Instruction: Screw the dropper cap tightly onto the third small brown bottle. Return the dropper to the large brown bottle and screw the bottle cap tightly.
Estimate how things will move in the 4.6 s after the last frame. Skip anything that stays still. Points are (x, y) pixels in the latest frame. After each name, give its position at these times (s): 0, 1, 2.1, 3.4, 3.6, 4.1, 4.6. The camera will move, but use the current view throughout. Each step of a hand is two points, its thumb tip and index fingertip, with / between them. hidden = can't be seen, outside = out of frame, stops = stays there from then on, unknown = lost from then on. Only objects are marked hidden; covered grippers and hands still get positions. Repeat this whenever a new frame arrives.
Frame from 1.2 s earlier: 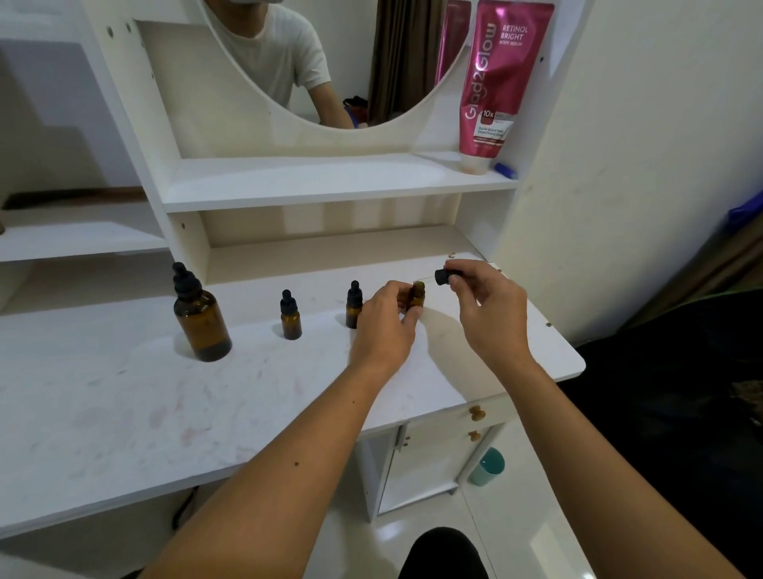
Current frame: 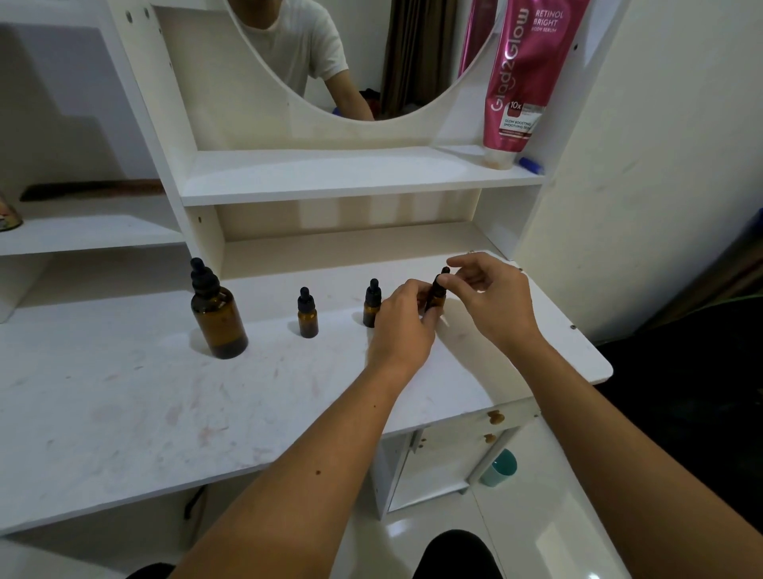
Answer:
small black dropper cap: (441, 282) (440, 287) (441, 286) (437, 290) (434, 289) (425, 287) (425, 287)
left hand: (438, 304)/(433, 290) (438, 305)/(432, 291) (437, 304)/(433, 291) (416, 352)/(399, 318) (368, 370)/(351, 333) (219, 360)/(189, 340) (231, 341)/(211, 309)
right hand: (444, 277)/(449, 265) (443, 279)/(447, 272) (446, 285)/(440, 274) (424, 296)/(438, 276) (382, 301)/(398, 279) (218, 298)/(233, 267) (208, 285)/(209, 264)

